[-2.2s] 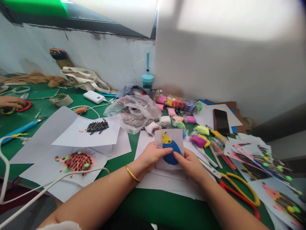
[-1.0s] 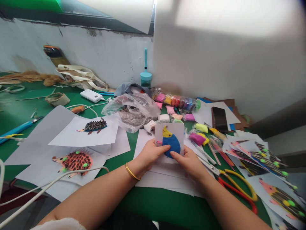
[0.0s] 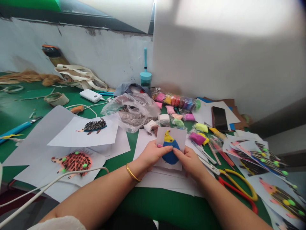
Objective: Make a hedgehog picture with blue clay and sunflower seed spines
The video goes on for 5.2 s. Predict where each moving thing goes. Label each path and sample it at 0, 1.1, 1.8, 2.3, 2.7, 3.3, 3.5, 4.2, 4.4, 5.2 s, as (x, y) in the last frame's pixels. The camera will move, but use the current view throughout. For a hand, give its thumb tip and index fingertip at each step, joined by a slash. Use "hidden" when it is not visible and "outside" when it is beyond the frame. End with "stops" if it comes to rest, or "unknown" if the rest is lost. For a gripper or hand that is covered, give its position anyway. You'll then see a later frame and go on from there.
card with blue clay hedgehog: (171, 148) (172, 140) (171, 141) (174, 141) (168, 158) (167, 153) (167, 153) (166, 162) (166, 164) (164, 165)
left hand: (175, 147)/(174, 142) (175, 148)/(172, 142) (174, 147)/(173, 145) (164, 134)/(165, 133) (153, 130)/(153, 125) (167, 148)/(169, 136) (165, 147)/(166, 143) (171, 150)/(164, 153) (171, 153)/(165, 155) (170, 145)/(166, 153)
right hand: (173, 148)/(167, 146) (173, 148)/(170, 145) (174, 148)/(170, 146) (180, 143)/(178, 144) (176, 149)/(172, 140) (180, 145)/(178, 134) (179, 145)/(178, 134) (173, 153)/(171, 140) (171, 155)/(171, 141) (171, 156)/(169, 141)

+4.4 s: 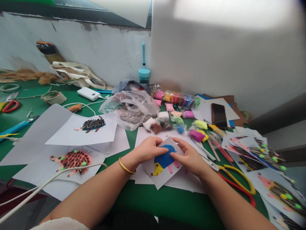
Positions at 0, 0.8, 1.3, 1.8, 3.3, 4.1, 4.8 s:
card with blue clay hedgehog: (164, 161) (163, 162) (161, 166) (162, 164) (164, 160) (160, 156) (160, 156)
left hand: (170, 151)/(164, 152) (169, 142)/(165, 151) (170, 148)/(162, 152) (171, 150)/(161, 151) (167, 154)/(168, 139) (162, 137)/(163, 135) (169, 174)/(169, 157)
right hand: (170, 153)/(170, 138) (170, 153)/(168, 138) (170, 157)/(166, 140) (170, 155)/(167, 139) (171, 151)/(170, 136) (177, 150)/(171, 140) (175, 160)/(168, 155)

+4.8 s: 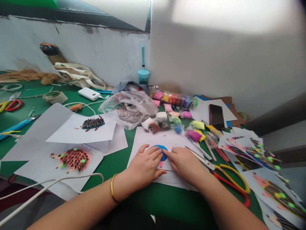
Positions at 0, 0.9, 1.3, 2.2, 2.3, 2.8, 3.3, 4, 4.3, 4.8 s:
left hand: (165, 172)/(166, 156) (153, 170)/(156, 143) (153, 170)/(156, 143) (152, 170)/(156, 143) (152, 169)/(156, 143) (152, 169)/(156, 143) (153, 170)/(156, 143) (153, 169)/(157, 143) (153, 169)/(157, 143) (158, 151)/(158, 142)
right hand: (171, 159)/(165, 154) (169, 158)/(162, 153) (168, 160)/(160, 153) (165, 158)/(157, 148) (164, 158)/(156, 149) (167, 155)/(159, 148) (169, 159)/(161, 153) (170, 148)/(168, 139) (171, 145)/(168, 146) (172, 147)/(169, 148)

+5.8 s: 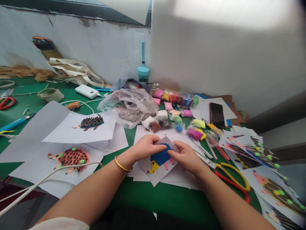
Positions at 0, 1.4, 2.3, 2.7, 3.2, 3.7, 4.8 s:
left hand: (167, 147)/(163, 149) (166, 151)/(162, 149) (155, 132)/(155, 132) (155, 169)/(159, 149) (152, 172)/(154, 146) (138, 121)/(135, 123) (157, 129)/(155, 121)
right hand: (168, 151)/(167, 150) (168, 152)/(166, 147) (175, 149)/(171, 135) (176, 149)/(171, 139) (178, 148)/(173, 140) (178, 145)/(175, 144) (177, 147)/(173, 145)

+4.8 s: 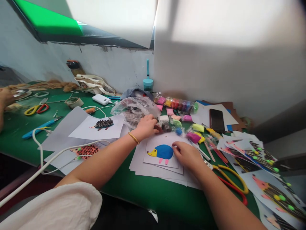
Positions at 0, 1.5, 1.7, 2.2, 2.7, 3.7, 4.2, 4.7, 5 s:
left hand: (158, 131)/(156, 124) (152, 133)/(155, 132) (152, 133)/(153, 131) (153, 130)/(153, 131) (157, 136)/(156, 139) (144, 111)/(145, 103) (143, 108)/(144, 105) (141, 110)/(139, 112) (156, 128)/(154, 130)
right hand: (175, 147)/(172, 146) (168, 136)/(163, 132) (168, 131)/(166, 130) (160, 127)/(159, 127) (165, 136)/(162, 137) (173, 141)/(170, 142) (173, 142)/(169, 142) (173, 143)/(169, 143) (169, 144)/(165, 144)

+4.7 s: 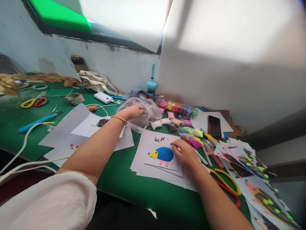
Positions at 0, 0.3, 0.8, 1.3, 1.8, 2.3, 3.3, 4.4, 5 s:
brown clay packet: hidden hidden hidden hidden hidden hidden (187, 139) (189, 138) (193, 143)
left hand: (145, 111)/(142, 113) (158, 131)/(157, 132) (160, 144)/(161, 143) (159, 142)/(161, 143) (158, 138)/(162, 137) (161, 144)/(164, 144) (157, 140)/(160, 141) (156, 144)/(160, 139) (156, 144)/(159, 139)
right hand: (174, 145)/(170, 145) (171, 146)/(166, 146) (164, 133)/(158, 133) (151, 130)/(149, 131) (168, 138)/(164, 138) (173, 147)/(169, 147) (178, 149)/(172, 148) (194, 153)/(185, 145) (188, 164)/(189, 164)

